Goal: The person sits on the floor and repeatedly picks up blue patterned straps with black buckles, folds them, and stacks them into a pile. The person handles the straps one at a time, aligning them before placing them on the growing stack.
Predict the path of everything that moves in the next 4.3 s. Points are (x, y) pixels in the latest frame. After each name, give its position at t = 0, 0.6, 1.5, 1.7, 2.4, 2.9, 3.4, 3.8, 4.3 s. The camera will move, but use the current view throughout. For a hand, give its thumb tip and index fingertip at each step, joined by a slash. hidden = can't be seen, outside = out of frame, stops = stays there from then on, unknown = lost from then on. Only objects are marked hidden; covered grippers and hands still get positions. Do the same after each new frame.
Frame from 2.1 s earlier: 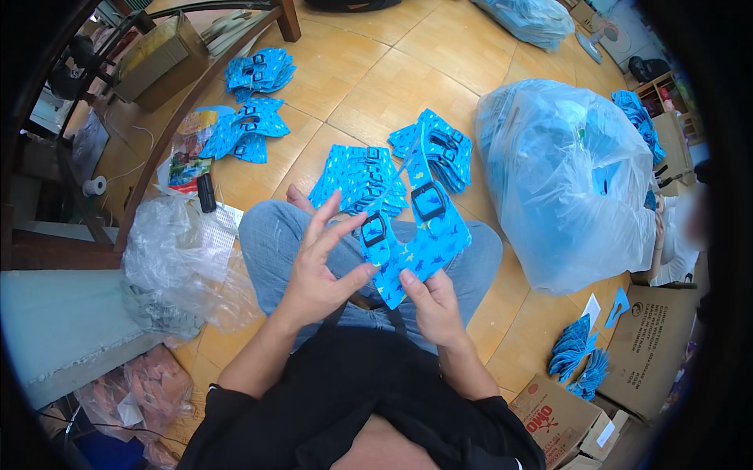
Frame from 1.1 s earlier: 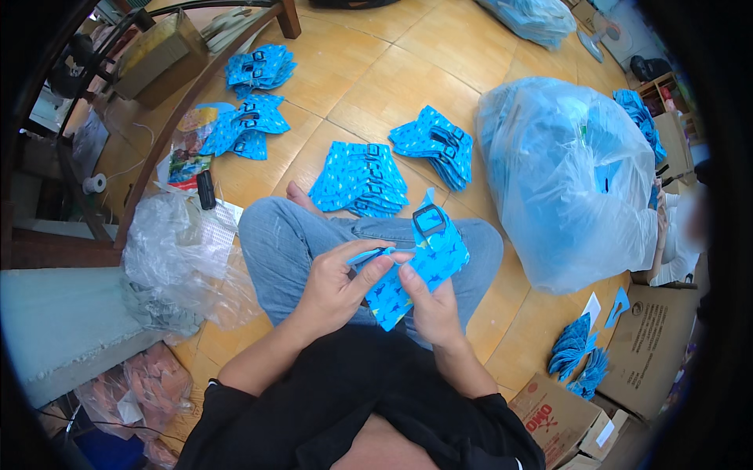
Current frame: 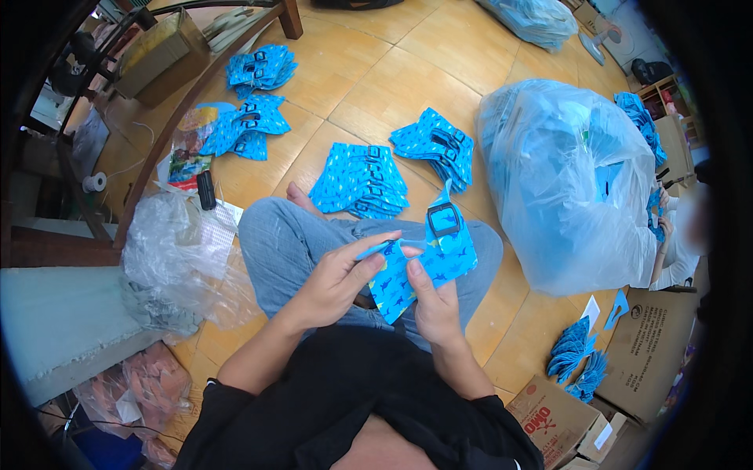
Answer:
blue patterned strap with black buckles: (420, 261) (415, 252) (396, 249) (405, 231) (385, 245) (389, 245) (387, 250) (397, 251) (312, 173)
left hand: (385, 258)/(395, 242) (392, 272)/(387, 228) (337, 243)/(332, 225) (329, 236)/(322, 229) (320, 235)/(315, 224) (320, 239)/(311, 229) (319, 241)/(310, 232) (327, 246)/(319, 237) (267, 228)/(256, 221)
right hand: (415, 266)/(400, 248) (403, 268)/(393, 244) (435, 274)/(429, 263) (448, 248)/(449, 236) (457, 254)/(457, 235) (470, 260)/(468, 242) (474, 267)/(475, 255) (488, 262)/(485, 255) (533, 237)/(523, 233)

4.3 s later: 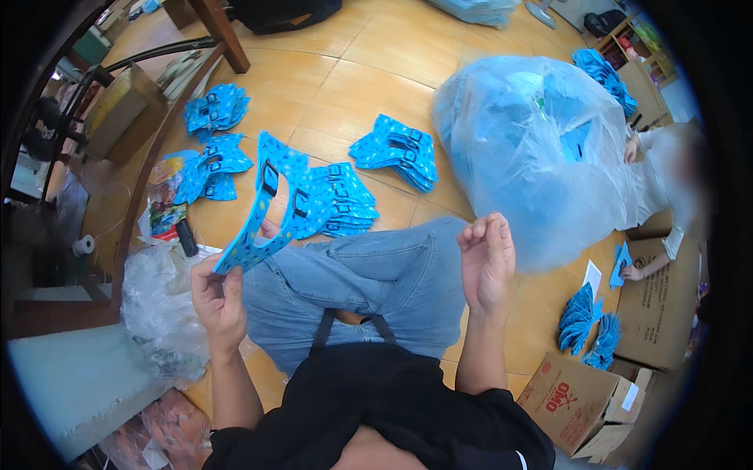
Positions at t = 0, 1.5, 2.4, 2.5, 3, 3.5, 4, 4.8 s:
blue patterned strap with black buckles: (266, 209) (354, 212) (387, 142) stops
blue patterned strap with black buckles: (328, 183) (328, 183) (328, 183) (328, 183) (328, 183) (320, 191) (304, 214) (283, 287)
left hand: (235, 268)/(224, 264) (243, 246)/(239, 234) (252, 245)/(244, 240) (251, 245)/(244, 241) (254, 246)/(246, 242) (253, 246)/(246, 240) (275, 251)/(270, 244) (323, 277)/(326, 266)
right hand: (498, 223)/(487, 221) (398, 220)/(393, 204) (385, 188)/(386, 175) (392, 173)/(394, 157) (408, 160)/(411, 141) (344, 202)/(338, 190) (353, 210)/(352, 193) (361, 268)/(364, 260)

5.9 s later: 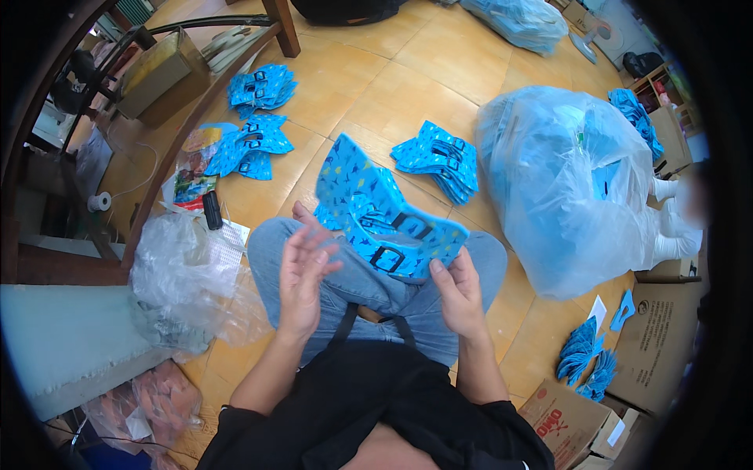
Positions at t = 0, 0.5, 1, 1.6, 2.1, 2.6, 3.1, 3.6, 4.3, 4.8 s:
blue patterned strap with black buckles: (386, 221) (367, 263) (372, 255) (376, 251) (382, 280) (389, 297) (402, 239) (401, 259) (391, 211) (417, 199)
left hand: (322, 253)/(313, 226) (317, 252)/(304, 220) (308, 244)/(303, 222) (312, 249)/(315, 230) (393, 288)/(386, 247) (368, 266)/(382, 266) (393, 290)/(378, 237) (362, 254)/(380, 248) (307, 229)/(296, 209) (287, 216)/(279, 207)
right hand: (434, 261)/(428, 246) (431, 266)/(425, 255) (427, 262)/(423, 250) (438, 252)/(427, 246) (382, 305)/(375, 288) (391, 299)/(375, 300) (404, 278)/(387, 276) (403, 281)/(384, 273) (427, 264)/(414, 253) (440, 228)/(438, 217)

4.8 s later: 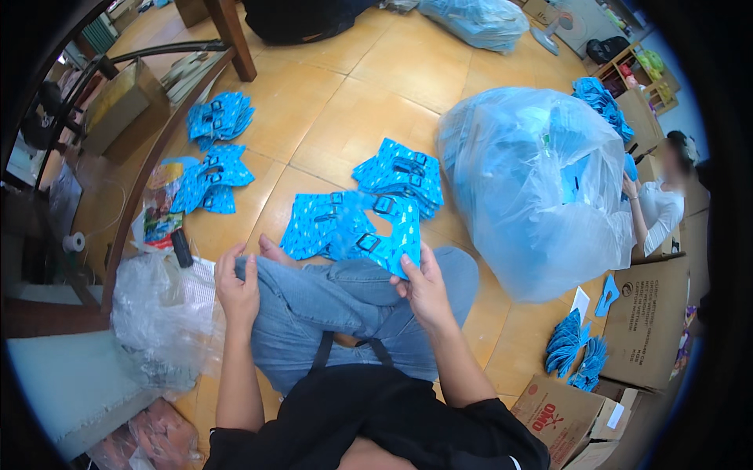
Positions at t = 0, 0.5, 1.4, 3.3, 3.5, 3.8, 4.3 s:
blue patterned strap with black buckles: (376, 230) (402, 167) stops
blue patterned strap with black buckles: (318, 216) (318, 216) (312, 219) (263, 273) (267, 272) (263, 271) (270, 270)
left hand: (251, 255)/(243, 246) (266, 254)/(256, 249) (269, 253)/(262, 249) (242, 294)/(241, 267) (239, 295)/(237, 267) stops
right hand: (404, 253)/(403, 240) (436, 189)/(444, 185) (354, 224)/(370, 204) unknown

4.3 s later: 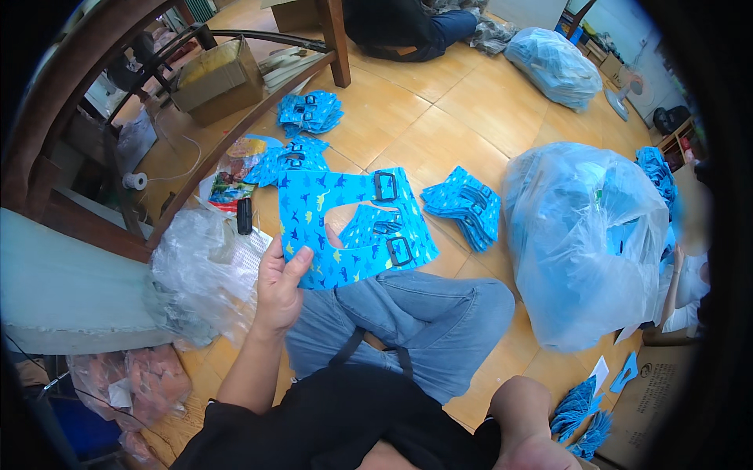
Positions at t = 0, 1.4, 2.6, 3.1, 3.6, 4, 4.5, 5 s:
blue patterned strap with black buckles: (351, 226) (339, 228) (390, 248) (501, 230) (522, 248) (525, 245) (472, 235) (417, 241)
left hand: (304, 251)/(310, 226) (312, 251)/(319, 228) (317, 268)/(318, 249) outside outside outside (364, 260)/(351, 210) (337, 242)/(334, 243)
right hand: outside outside (442, 273)/(443, 259) (493, 276)/(499, 267) (503, 289)/(513, 281) (500, 291)/(511, 278) (492, 288)/(481, 261) (459, 298)/(444, 275)

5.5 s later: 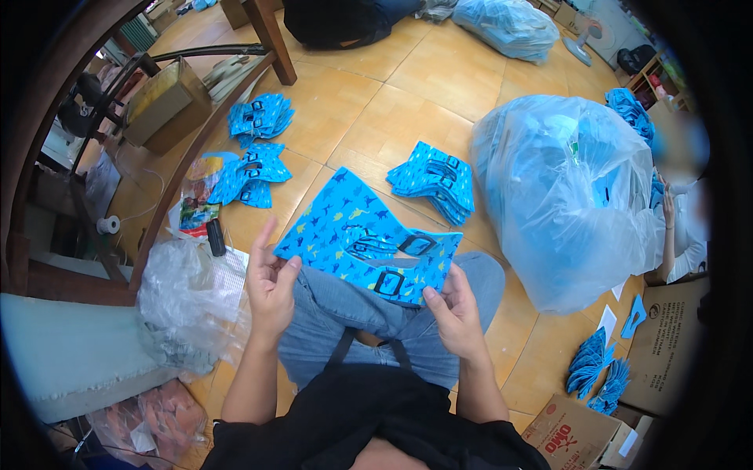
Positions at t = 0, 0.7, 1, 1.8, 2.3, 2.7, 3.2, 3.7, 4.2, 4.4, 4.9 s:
blue patterned strap with black buckles: (367, 241) (377, 277) (378, 297) (394, 280) (386, 295) (422, 205) (434, 170) stops
blue patterned strap with black buckles: (354, 219) (354, 219) (354, 219) (354, 219) (354, 219) (354, 219) (354, 219) (349, 222) (381, 217) (320, 241) (355, 245)
left hand: (298, 254)/(291, 234) (326, 266)/(312, 249) (380, 298)/(367, 263) (380, 312)/(374, 280) (333, 275)/(338, 290) (297, 246)/(291, 245) (302, 246)/(296, 249) (305, 246)/(298, 248) (308, 248)/(301, 248) (348, 273)/(348, 252) (353, 294)/(358, 268)
right hand: (427, 289)/(435, 253) (424, 289)/(409, 276) (391, 311)/(374, 293) (407, 296)/(392, 291) (393, 302)/(388, 281) (444, 220)/(449, 208) (475, 195)/(485, 192) (375, 246)/(373, 228) (396, 229)/(397, 220) (367, 273)/(371, 254) (407, 289)/(405, 266)

